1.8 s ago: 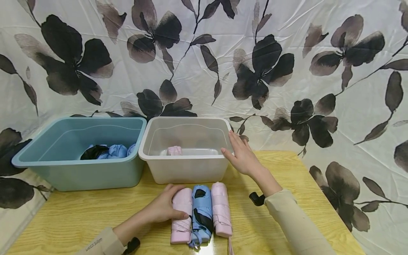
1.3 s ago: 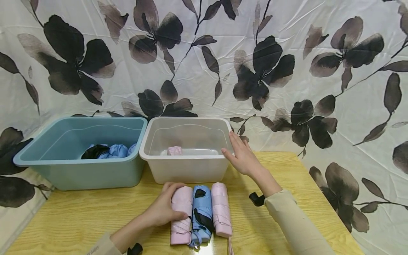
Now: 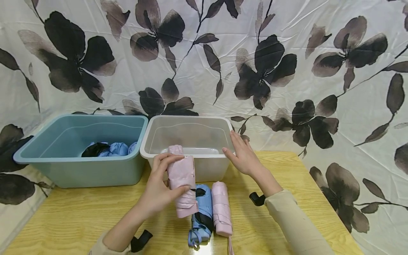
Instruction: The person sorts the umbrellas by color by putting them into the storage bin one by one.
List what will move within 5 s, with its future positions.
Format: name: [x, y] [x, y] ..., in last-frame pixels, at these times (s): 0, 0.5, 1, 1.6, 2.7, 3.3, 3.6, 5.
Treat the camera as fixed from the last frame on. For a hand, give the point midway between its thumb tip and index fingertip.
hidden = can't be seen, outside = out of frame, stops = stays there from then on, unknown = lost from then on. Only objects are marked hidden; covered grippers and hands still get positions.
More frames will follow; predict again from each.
pink folded umbrella: [183, 186] [182, 141] [185, 125] [187, 139] [190, 148] [204, 150] stops
left hand: [181, 172] [177, 130] [180, 114] [184, 135] [185, 147] [187, 143] [191, 135] [199, 194]

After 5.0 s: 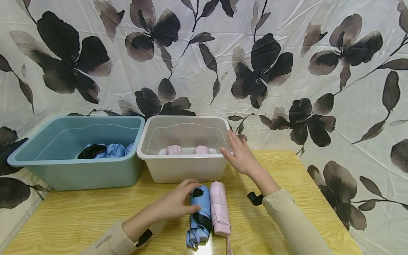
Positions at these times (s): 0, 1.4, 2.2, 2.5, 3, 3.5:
blue and black folded umbrella: [200, 214] [200, 214] [195, 205] [185, 189] [154, 162] [116, 136]
left hand: [197, 194] [200, 196] [193, 187] [181, 173] [149, 147] [110, 121]

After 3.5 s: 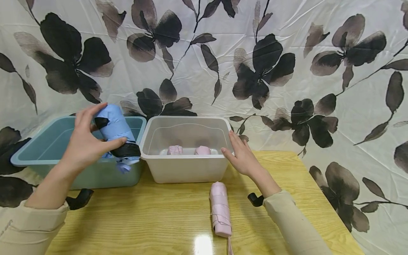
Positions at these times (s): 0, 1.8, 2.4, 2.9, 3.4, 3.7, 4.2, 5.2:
blue and black folded umbrella: [118, 137] hidden hidden [79, 152] stops

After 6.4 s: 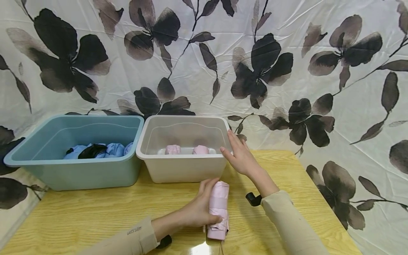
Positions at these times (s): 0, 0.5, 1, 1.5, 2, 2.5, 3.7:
pink folded umbrella: [218, 210] [215, 207] [212, 192] [196, 152] [182, 120] [186, 129] [189, 147]
left hand: [214, 196] [209, 193] [203, 177] [185, 141] [172, 112] [178, 120] [184, 146]

